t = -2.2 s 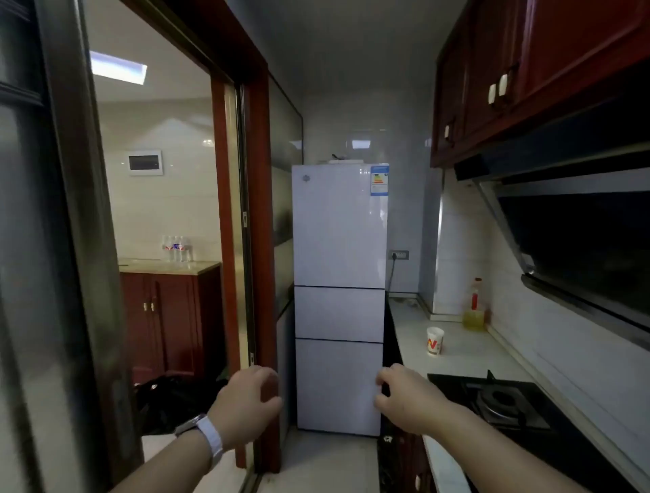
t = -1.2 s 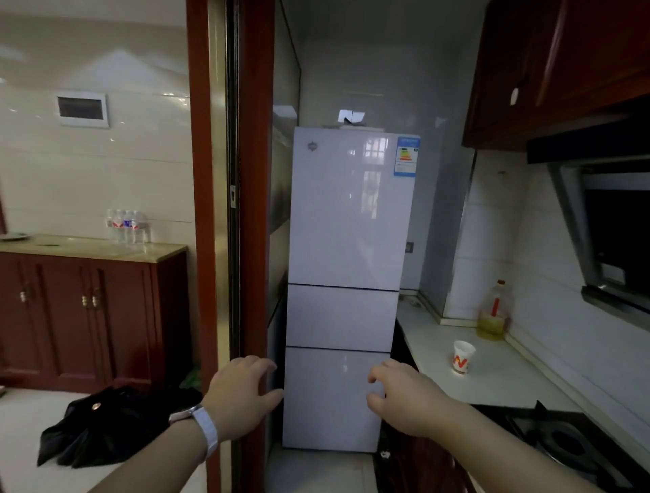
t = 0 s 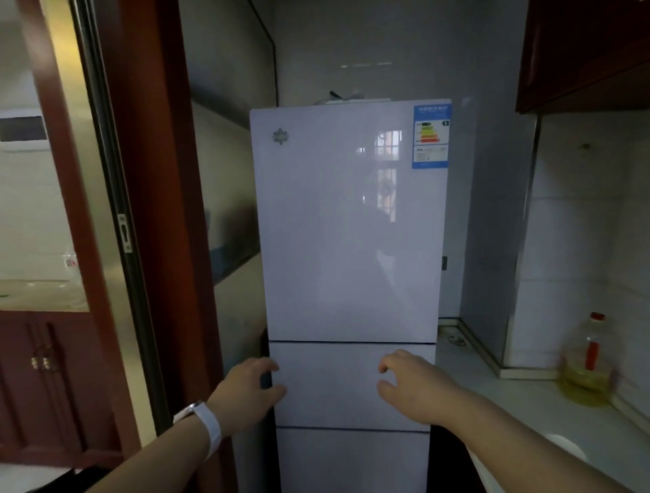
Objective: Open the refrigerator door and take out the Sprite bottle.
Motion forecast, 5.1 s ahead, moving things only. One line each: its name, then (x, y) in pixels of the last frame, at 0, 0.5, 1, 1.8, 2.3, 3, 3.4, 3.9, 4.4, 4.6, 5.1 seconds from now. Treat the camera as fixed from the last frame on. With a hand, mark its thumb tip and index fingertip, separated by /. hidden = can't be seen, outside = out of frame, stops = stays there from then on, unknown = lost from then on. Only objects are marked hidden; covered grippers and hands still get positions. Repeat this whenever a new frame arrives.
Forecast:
white upper refrigerator door: (351, 225) (351, 225) (351, 225) (354, 206) (354, 208) (336, 229) (335, 235) (343, 236) (410, 248) (442, 243) (493, 239)
left hand: (286, 388)/(279, 368) (280, 314)/(277, 310) (275, 260)/(254, 260) (286, 259)/(266, 252) (285, 259)/(266, 255) (257, 262)/(267, 272) (250, 270)/(265, 276) (285, 294)/(297, 296) (375, 332)/(368, 337) (400, 331)/(389, 323) (515, 341)/(500, 303)
right hand: (375, 377)/(376, 365) (337, 328)/(341, 324) (310, 281)/(311, 263) (328, 282)/(323, 256) (329, 281)/(322, 258) (316, 293)/(310, 265) (300, 296)/(299, 265) (293, 311)/(310, 273) (384, 349)/(430, 304) (440, 354)/(505, 316) (533, 352)/(628, 325)

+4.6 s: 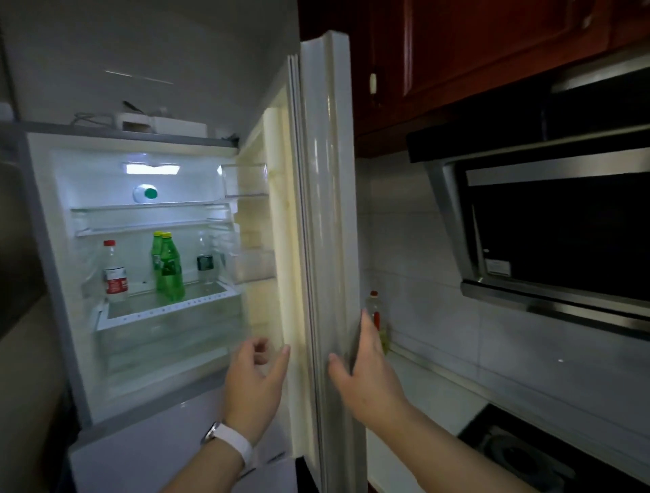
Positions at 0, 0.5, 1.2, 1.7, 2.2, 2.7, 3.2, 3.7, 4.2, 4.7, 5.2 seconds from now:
white upper refrigerator door: (297, 259) (327, 249) (326, 249) (328, 248) (345, 256) stops
left hand: (288, 348)/(273, 346) (367, 322)/(351, 298) (402, 314)/(390, 281) (394, 326)/(384, 293) (269, 391)/(258, 373) (187, 408)/(179, 392) (159, 351)/(156, 349) (163, 308)/(162, 307) (176, 264)/(161, 259) (184, 261)/(172, 258) (186, 261)/(176, 256)
right hand: (331, 353)/(365, 304) (380, 326)/(420, 290) (423, 308)/(434, 279) (428, 302)/(438, 277) (327, 349)/(323, 337) (246, 365)/(246, 354) (191, 350)/(198, 342) (179, 310)/(185, 302) (176, 283)/(187, 280) (172, 287)/(176, 287) (174, 291)/(176, 287)

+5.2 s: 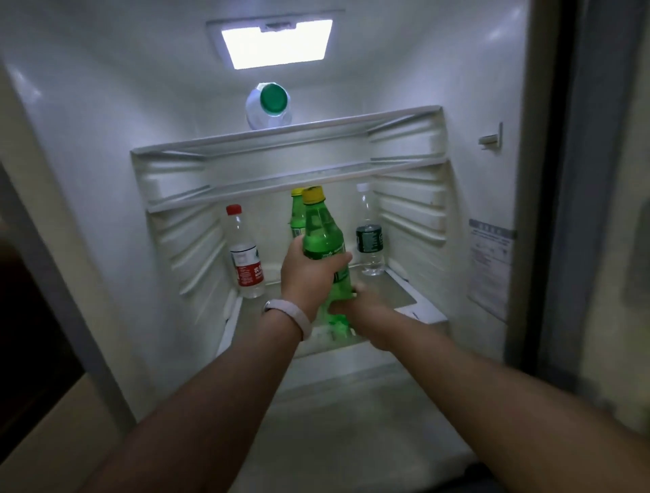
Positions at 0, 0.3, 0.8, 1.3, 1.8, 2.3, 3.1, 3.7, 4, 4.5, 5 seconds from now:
white upper refrigerator door: (609, 234) (609, 234) (609, 234) (609, 234) (609, 234) (609, 234) outside outside outside (437, 353) (358, 332)
green Sprite bottle: (327, 262) (334, 277) (403, 372) outside hidden hidden hidden hidden hidden hidden hidden
yellow bottle cap: (313, 194) (315, 203) (406, 247) outside hidden hidden hidden hidden hidden hidden hidden
left hand: (350, 255)/(329, 242) (360, 278)/(336, 260) (463, 431)/(414, 356) unknown
right hand: (328, 310)/(330, 300) (331, 344)/(344, 321) (384, 489)/(381, 442) outside unknown

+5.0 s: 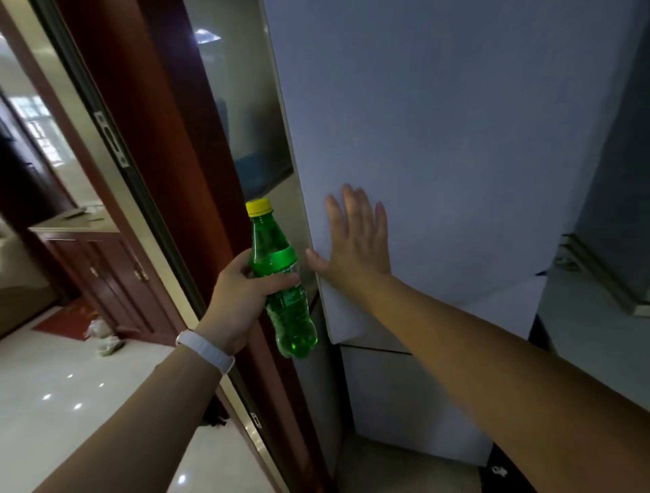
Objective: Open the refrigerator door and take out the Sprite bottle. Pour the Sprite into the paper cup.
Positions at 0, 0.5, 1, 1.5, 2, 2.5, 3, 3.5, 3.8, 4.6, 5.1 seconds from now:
white upper refrigerator door: (437, 152) (430, 141) (433, 133) (449, 130) (425, 135) (425, 135) (425, 135) (425, 135) (425, 135) (425, 135) hidden
green Sprite bottle: (280, 281) (298, 257) (320, 234) (335, 223) (395, 216) (552, 250) outside outside outside outside outside
yellow bottle cap: (259, 207) (280, 200) (312, 187) (328, 178) (390, 164) (554, 182) outside outside outside outside outside
left hand: (299, 282)/(286, 257) (311, 258)/(303, 239) (333, 232)/(325, 216) (348, 220)/(343, 210) (407, 219)/(402, 201) (576, 250)/(568, 229) outside outside outside outside outside
right hand: (311, 250)/(333, 193) (337, 238)/(334, 197) (344, 215)/(338, 189) (358, 213)/(351, 193) (413, 231)/(408, 237) (572, 274)/(548, 284) outside outside outside outside outside

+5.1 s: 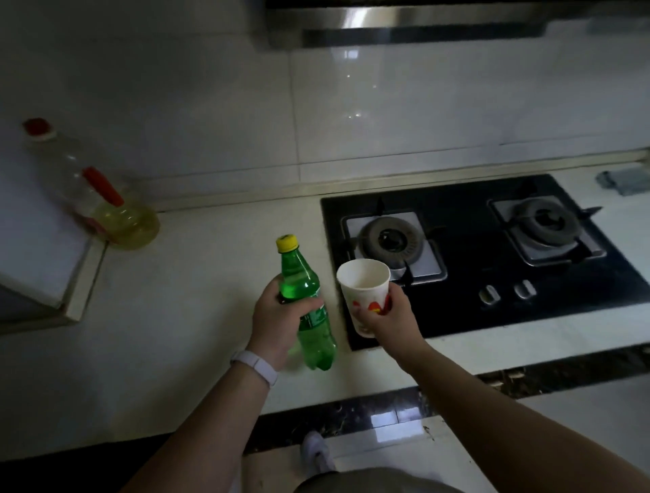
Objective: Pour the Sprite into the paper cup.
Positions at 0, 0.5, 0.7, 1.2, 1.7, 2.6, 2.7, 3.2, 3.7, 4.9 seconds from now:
green Sprite bottle: (306, 304) (536, 319) (643, 347) outside outside outside outside outside outside outside
white paper cup with red print: (365, 295) (596, 328) outside outside outside outside outside outside outside outside
yellow bottle cap: (287, 243) (544, 243) outside outside outside outside outside outside outside outside
left hand: (323, 302)/(311, 283) (558, 325)/(553, 299) outside outside outside outside outside outside outside outside
right hand: (350, 308)/(369, 286) (579, 336)/(604, 322) outside outside outside outside outside outside outside outside

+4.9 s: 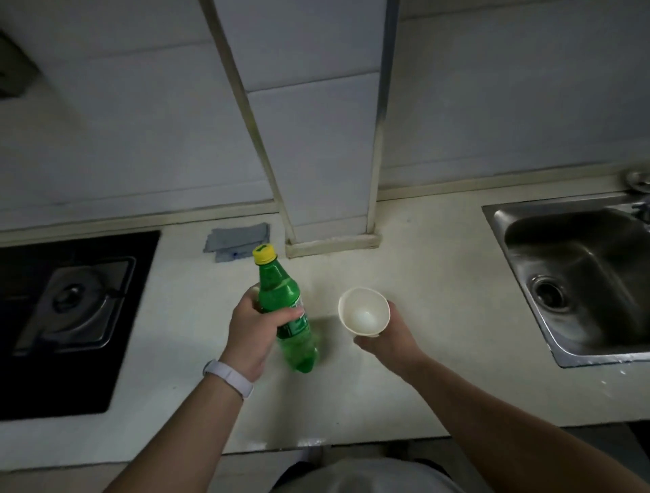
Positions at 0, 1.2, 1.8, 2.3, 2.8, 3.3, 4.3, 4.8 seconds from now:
green Sprite bottle: (285, 310) (297, 296) (260, 288) (263, 289) (269, 296) (276, 290) (272, 295) (254, 303)
yellow bottle cap: (264, 254) (295, 231) (266, 229) (250, 236) (265, 236) (277, 228) (278, 234) (255, 247)
left hand: (305, 312)/(287, 291) (315, 305)/(302, 270) (286, 296)/(265, 259) (281, 307)/(274, 257) (288, 306)/(276, 262) (295, 301)/(286, 258) (290, 310)/(282, 258) (269, 318)/(272, 272)
right hand: (359, 342)/(371, 305) (312, 207)/(334, 232) (232, 233)/(292, 234) (229, 256)/(262, 234) (242, 245)/(268, 237) (254, 244)/(288, 228) (249, 239)/(278, 235) (230, 260)/(251, 222)

